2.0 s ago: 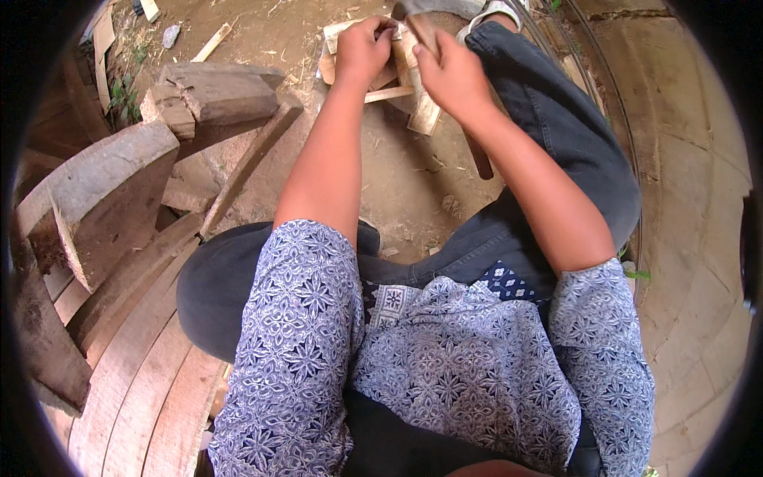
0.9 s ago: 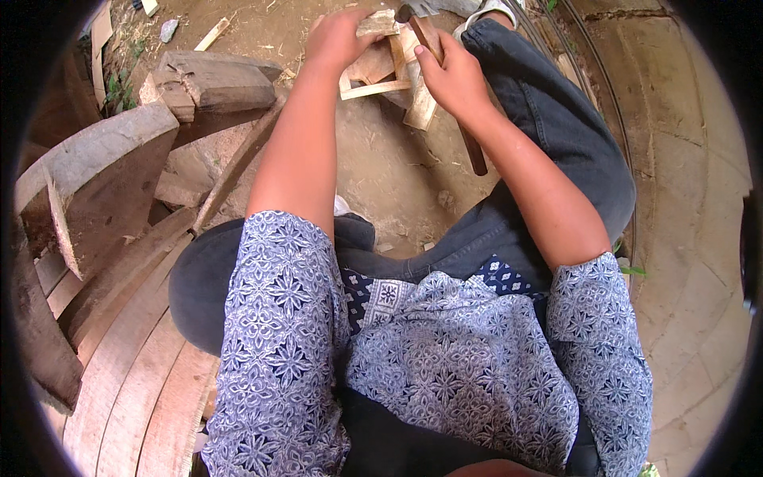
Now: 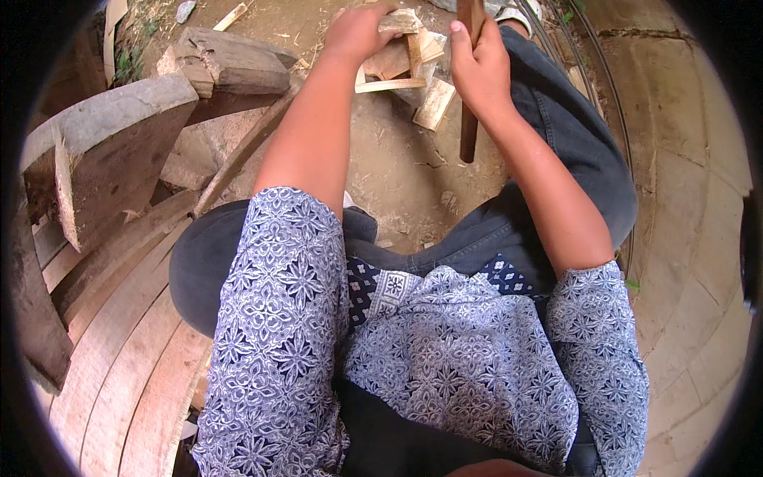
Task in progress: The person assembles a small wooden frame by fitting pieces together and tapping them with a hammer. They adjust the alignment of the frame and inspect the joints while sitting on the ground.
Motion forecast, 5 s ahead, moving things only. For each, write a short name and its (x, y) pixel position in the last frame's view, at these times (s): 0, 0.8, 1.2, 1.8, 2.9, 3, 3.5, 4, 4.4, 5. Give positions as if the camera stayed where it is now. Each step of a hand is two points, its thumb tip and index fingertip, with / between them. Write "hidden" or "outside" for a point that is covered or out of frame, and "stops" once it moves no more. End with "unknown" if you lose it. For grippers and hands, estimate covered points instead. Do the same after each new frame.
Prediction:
claw hammer with wooden handle: (471, 60) (462, 58) (464, 52) (463, 76) (459, 57) (470, 56) (450, 77) (459, 57) (471, 39) (469, 72)
left hand: (392, 32)/(389, 13) (386, 35)/(388, 15) (391, 36)/(392, 17) (397, 37)/(397, 6) (393, 35)/(398, 6) (391, 35)/(396, 6) (397, 31)/(404, 3) (394, 37)/(399, 7) (397, 40)/(401, 9) (395, 32)/(398, 2)
right hand: (450, 26)/(462, 25) (434, 46)/(446, 27) (435, 44)/(445, 30) (441, 48)/(452, 33) (442, 52)/(453, 21) (439, 55)/(450, 19) (432, 57)/(441, 36) (434, 45)/(447, 32) (440, 40)/(447, 21) (444, 47)/(453, 40)

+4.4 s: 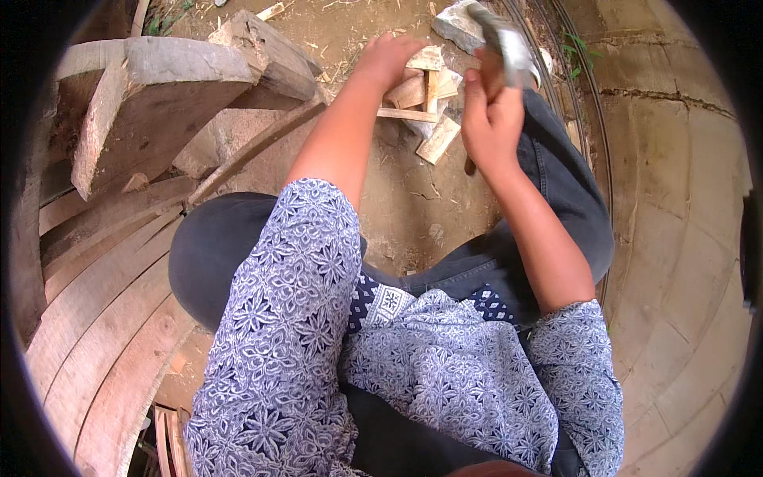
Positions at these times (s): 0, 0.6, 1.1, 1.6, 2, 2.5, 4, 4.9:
claw hammer with wooden handle: (491, 83) (480, 112) (489, 82) (470, 112) (470, 111) (523, 101) (607, 151) (589, 182)
small wooden frame: (408, 83) (407, 81) (408, 85) (410, 80) (406, 83) (421, 70) (563, 45) (578, 70)
left hand: (418, 71)/(429, 43) (418, 63)/(428, 36) (417, 68)/(428, 41) (421, 67)/(431, 40) (414, 68)/(426, 41) (426, 56)/(433, 20) (533, 46)/outside unknown
right hand: (464, 80)/(473, 64) (463, 86)/(471, 81) (462, 70)/(468, 58) (457, 81)/(464, 80) (443, 77)/(452, 79) (494, 60)/(499, 69) (619, 121)/(584, 76) (610, 118)/(583, 97)

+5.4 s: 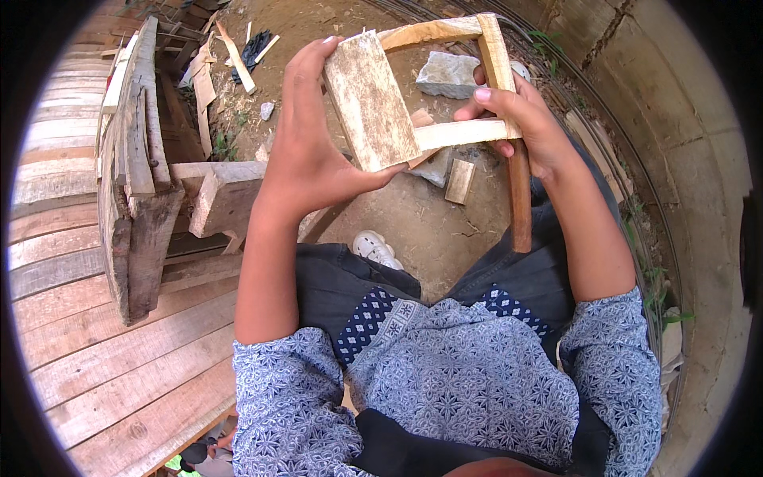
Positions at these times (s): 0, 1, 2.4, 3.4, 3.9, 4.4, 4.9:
claw hammer with wooden handle: (516, 149) (521, 111) (529, 103) (508, 122) (506, 126) (504, 109) (502, 110)
small wooden frame: (420, 89) (441, 94) (437, 88) (401, 111) (399, 117) (405, 122) (408, 122)
left hand: (388, 156)/(335, 37) (408, 180)/(334, 34) (329, 77)/(404, 112) (295, 84)/(367, 70) (298, 88)/(360, 79) (310, 89)/(370, 86) (319, 88)/(384, 84)
right hand: (477, 91)/(469, 79) (501, 103)/(491, 74) (487, 62)/(492, 65) (469, 76)/(460, 86) (470, 75)/(464, 86) (477, 74)/(473, 72) (479, 74)/(472, 70)

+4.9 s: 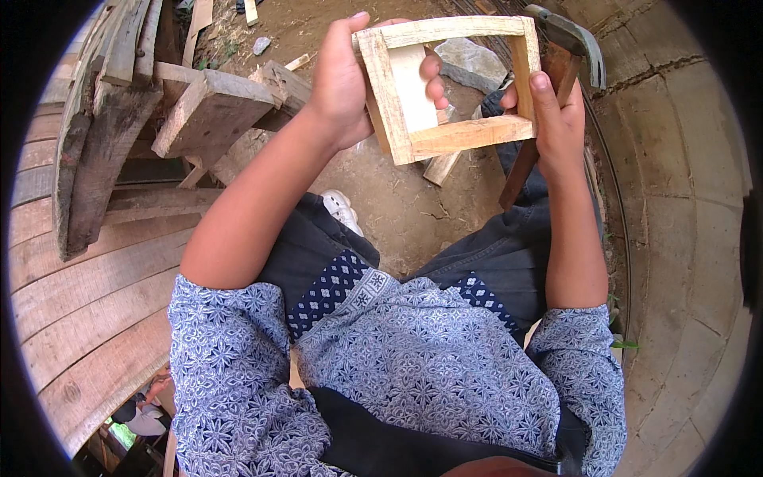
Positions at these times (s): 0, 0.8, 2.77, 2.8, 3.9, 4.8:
claw hammer with wooden handle: (542, 110) (533, 109) (557, 106) (557, 107) (523, 132) (548, 112)
left hand: (368, 18)/(437, 40) (332, 13)/(422, 43) outside/(437, 15) outside/(437, 14) (345, 10)/(423, 44) outside/(419, 5)
right hand: (538, 70)/(524, 63) (527, 67)/(515, 68) (548, 80)/(539, 78) (548, 79)/(539, 77) (517, 68)/(500, 78) (538, 76)/(527, 76)

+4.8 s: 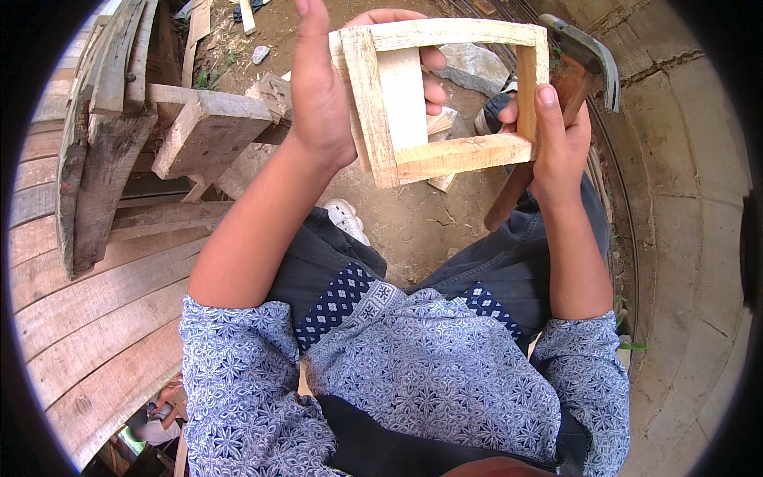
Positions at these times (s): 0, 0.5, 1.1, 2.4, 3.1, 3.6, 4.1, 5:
claw hammer with wooden handle: (553, 122) (557, 123) (568, 121) (564, 119) (558, 121) (548, 115) (555, 117) (537, 133)
small wooden frame: (441, 98) (444, 99) (453, 100) (455, 98) (460, 79) (452, 77) (457, 81) (408, 113)
left hand: (282, 9)/(416, 15) (280, 6)/(409, 10) outside/(426, 11) outside/(417, 25) outside/(421, 12) (406, 42)/(402, 25) (410, 43)/(410, 22) (394, 151)/(392, 128)
right hand: (542, 85)/(530, 84) (546, 88)/(535, 84) (567, 85)/(543, 75) (561, 83)/(550, 74) (556, 67)/(540, 68) (541, 68)/(533, 74) (548, 70)/(536, 67) (532, 54)/(524, 60)

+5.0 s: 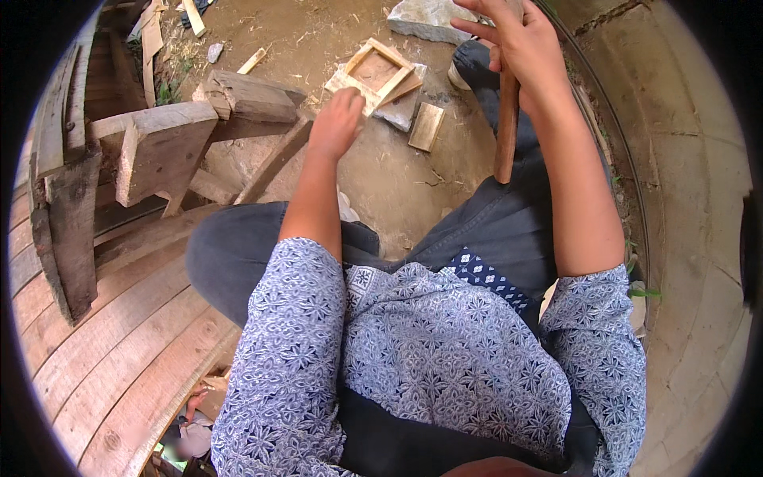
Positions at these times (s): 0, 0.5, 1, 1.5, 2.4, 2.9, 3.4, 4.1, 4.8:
claw hammer with wooden handle: (510, 72) (502, 79) (487, 71) (491, 53) (468, 66) (472, 70) (465, 66) (470, 94) (462, 104)
left hand: (365, 118)/(357, 95) (371, 115)/(340, 72) (413, 22)/(395, 9) (31, 226)/(30, 215) (34, 211)/(33, 206) (36, 199)/(35, 196) (44, 229)/(44, 179) (364, 93)/(358, 91) (371, 93)/(365, 89)
right hand: outside outside/(464, 4) outside/(470, 4) outside/(476, 3) outside/(456, 5) (482, 1)/(464, 15) outside/(456, 5) outside/(457, 16) (455, 8)/(443, 25)

